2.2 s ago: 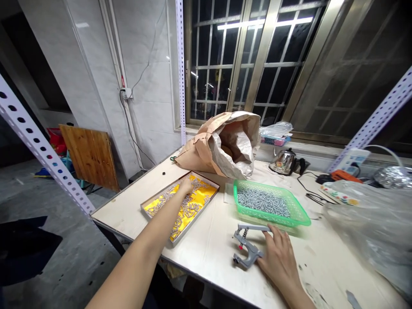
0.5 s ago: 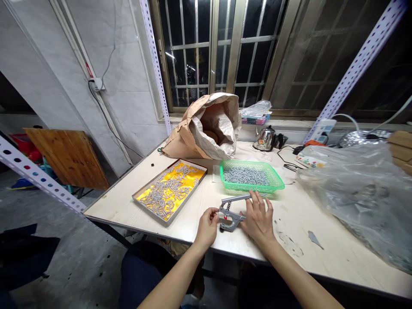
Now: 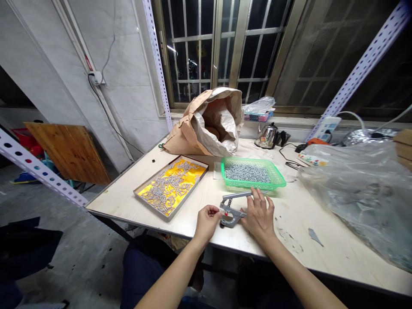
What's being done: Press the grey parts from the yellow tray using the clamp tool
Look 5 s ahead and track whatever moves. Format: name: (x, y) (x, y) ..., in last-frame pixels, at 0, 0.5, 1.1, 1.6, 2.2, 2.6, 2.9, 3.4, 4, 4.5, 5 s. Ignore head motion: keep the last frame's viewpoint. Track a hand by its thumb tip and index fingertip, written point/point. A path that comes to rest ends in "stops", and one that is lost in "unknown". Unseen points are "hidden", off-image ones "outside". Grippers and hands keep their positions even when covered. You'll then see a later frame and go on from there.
small grey part: (220, 211) (218, 211) (217, 210) (224, 217) (227, 221) (227, 221) (221, 217) (223, 221) hidden hidden hidden
left hand: (223, 213)/(220, 210) (219, 210)/(219, 212) (221, 207)/(218, 206) (226, 219)/(217, 195) (231, 226)/(223, 199) (233, 228)/(228, 203) (218, 208)/(213, 201) (227, 212)/(227, 221) (230, 167)/(229, 166) (187, 171)/(188, 171) (216, 200)/(214, 201)
right hand: (244, 209)/(246, 197) (245, 209)/(246, 197) (245, 208)/(246, 197) (245, 208)/(246, 196) (245, 210)/(247, 196) (242, 208)/(244, 199) (238, 209)/(242, 206) (238, 208)/(243, 206) (243, 210)/(245, 199) stops

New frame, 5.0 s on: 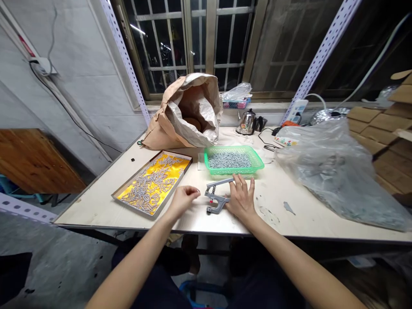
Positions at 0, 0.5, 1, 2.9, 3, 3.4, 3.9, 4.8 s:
small grey part: (199, 194) (209, 207) (209, 212) hidden hidden hidden hidden hidden
left hand: (200, 191)/(198, 192) (212, 209)/(208, 211) (215, 213)/(210, 213) (171, 165)/(171, 164) unknown

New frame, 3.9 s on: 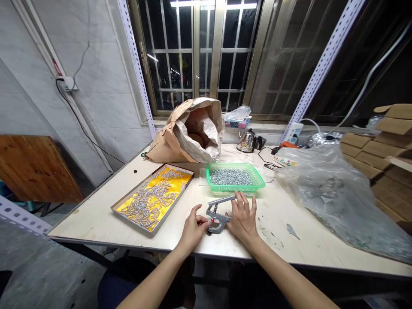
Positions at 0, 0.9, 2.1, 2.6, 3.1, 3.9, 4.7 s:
left hand: (210, 222)/(203, 205) (212, 226)/(206, 201) (201, 214)/(202, 220) (215, 223)/(213, 228) (215, 163)/(211, 161) (169, 183)/(170, 184) (183, 183)/(182, 182)
right hand: (228, 212)/(229, 199) (228, 213)/(231, 199) (227, 218)/(227, 219) (227, 210)/(229, 202) (229, 212)/(231, 202) (228, 213)/(227, 205) (228, 216)/(228, 207)

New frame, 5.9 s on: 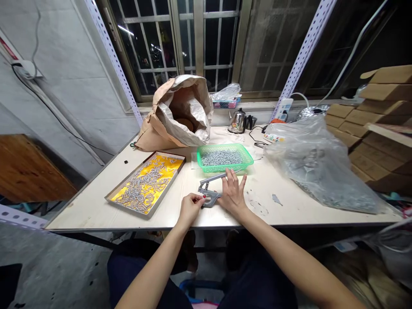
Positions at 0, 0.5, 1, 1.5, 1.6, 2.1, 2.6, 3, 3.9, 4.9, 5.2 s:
small grey part: (204, 199) (205, 201) (202, 203) (203, 200) (200, 201) (202, 198) (199, 198) (192, 166) hidden hidden hidden
left hand: (205, 199)/(204, 199) (204, 201)/(204, 203) (203, 204)/(204, 205) (203, 200)/(203, 202) (197, 197)/(198, 198) (192, 195)/(199, 201) (200, 197)/(200, 201) (196, 163)/(196, 166) unknown
right hand: (216, 192)/(221, 178) (219, 190)/(221, 176) (217, 189)/(219, 179) (216, 189)/(219, 178) (217, 190)/(219, 179) (216, 185)/(219, 182) (210, 183)/(212, 175) (218, 185)/(215, 174) (211, 190)/(211, 179) (212, 184)/(213, 175) (212, 185)/(214, 174)

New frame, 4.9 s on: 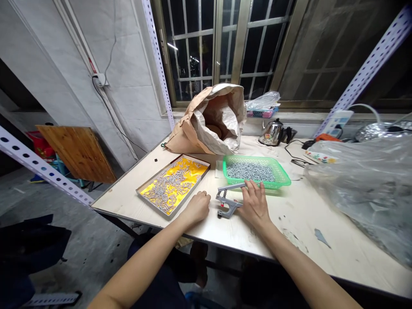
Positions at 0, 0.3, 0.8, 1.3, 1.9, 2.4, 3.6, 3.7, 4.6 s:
left hand: (202, 204)/(208, 205) (204, 200)/(211, 201) (225, 206)/(222, 205) (225, 210)/(223, 211) (211, 195)/(210, 194) (226, 207)/(225, 210) unknown
right hand: (238, 198)/(241, 188) (238, 199)/(241, 187) (240, 200)/(243, 185) (242, 202)/(244, 185) (235, 200)/(241, 201) (236, 197)/(241, 192) (236, 202)/(238, 193) (235, 202)/(238, 194) (240, 199)/(242, 188)

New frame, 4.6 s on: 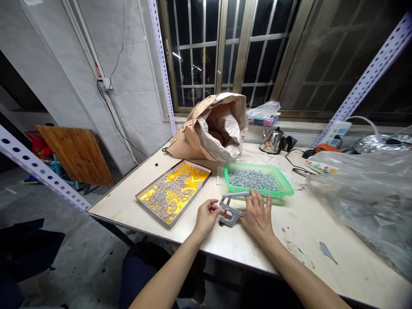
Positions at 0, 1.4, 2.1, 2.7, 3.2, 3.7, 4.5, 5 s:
small grey part: (218, 208) (223, 218) (222, 221) (228, 211) (225, 216) (213, 196) hidden hidden
left hand: (221, 209)/(219, 201) (226, 221)/(216, 195) (225, 222)/(214, 197) (210, 200)/(210, 198) (229, 217)/(227, 221) (215, 193)/(215, 198) (197, 171)/(196, 165) (196, 173)/(199, 172)
right hand: (242, 207)/(245, 196) (242, 207)/(243, 196) (237, 208)/(242, 191) (242, 213)/(242, 214) (243, 207)/(244, 198) (249, 210)/(251, 196) (241, 210)/(242, 200) (242, 211)/(242, 200)

